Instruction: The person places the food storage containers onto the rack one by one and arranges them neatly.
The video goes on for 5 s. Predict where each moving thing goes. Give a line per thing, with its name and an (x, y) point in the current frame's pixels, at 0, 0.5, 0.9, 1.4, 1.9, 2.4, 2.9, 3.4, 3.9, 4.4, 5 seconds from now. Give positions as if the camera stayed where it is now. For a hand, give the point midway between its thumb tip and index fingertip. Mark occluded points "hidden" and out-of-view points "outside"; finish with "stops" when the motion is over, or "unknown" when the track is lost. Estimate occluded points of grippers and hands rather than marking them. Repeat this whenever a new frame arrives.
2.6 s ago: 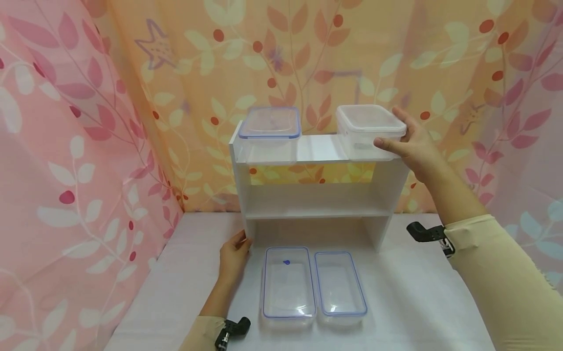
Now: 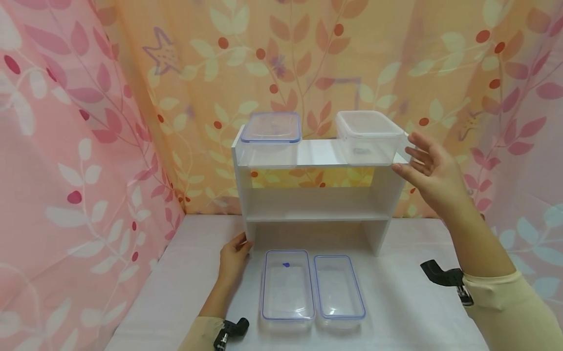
right hand: (404, 149) (403, 166) (398, 186) (391, 209) (383, 234) (388, 252) (376, 269) (369, 277) (365, 286) (362, 291) (358, 299)

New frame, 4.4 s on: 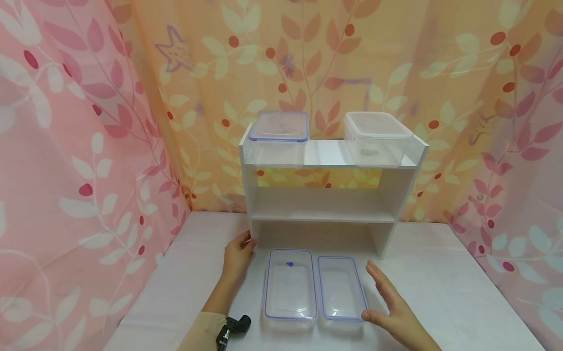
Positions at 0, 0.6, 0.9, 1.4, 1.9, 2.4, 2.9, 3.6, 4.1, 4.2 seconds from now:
right hand: (366, 294) (362, 301) (360, 304) (356, 307) (350, 309) (349, 309) (349, 307) stops

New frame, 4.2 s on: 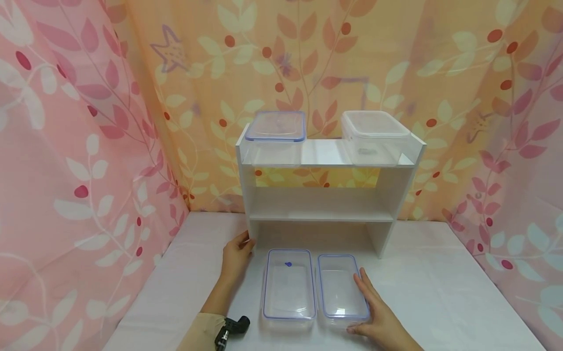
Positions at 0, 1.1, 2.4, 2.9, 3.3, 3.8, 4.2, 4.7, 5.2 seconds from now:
small clear container with blue-rimmed lid: (343, 288) (348, 284) (349, 259) (353, 248) (357, 240) (360, 229) (364, 221) (364, 211) (366, 201)
right hand: (351, 304) (357, 298) (363, 274) (367, 261) (372, 251) (376, 238) (379, 229) (378, 217) (379, 207)

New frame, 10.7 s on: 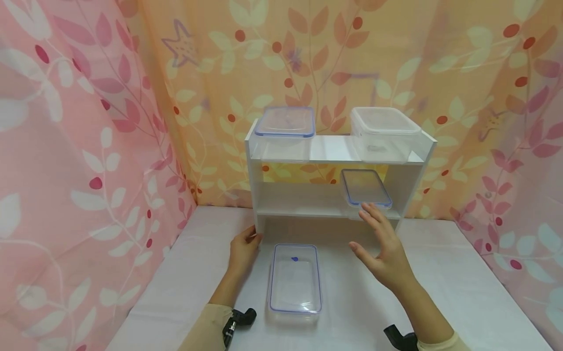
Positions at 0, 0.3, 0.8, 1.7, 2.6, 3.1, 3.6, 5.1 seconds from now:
right hand: (356, 232) (343, 243) (325, 259) (315, 275) (309, 289) (306, 295) (305, 294) (309, 289)

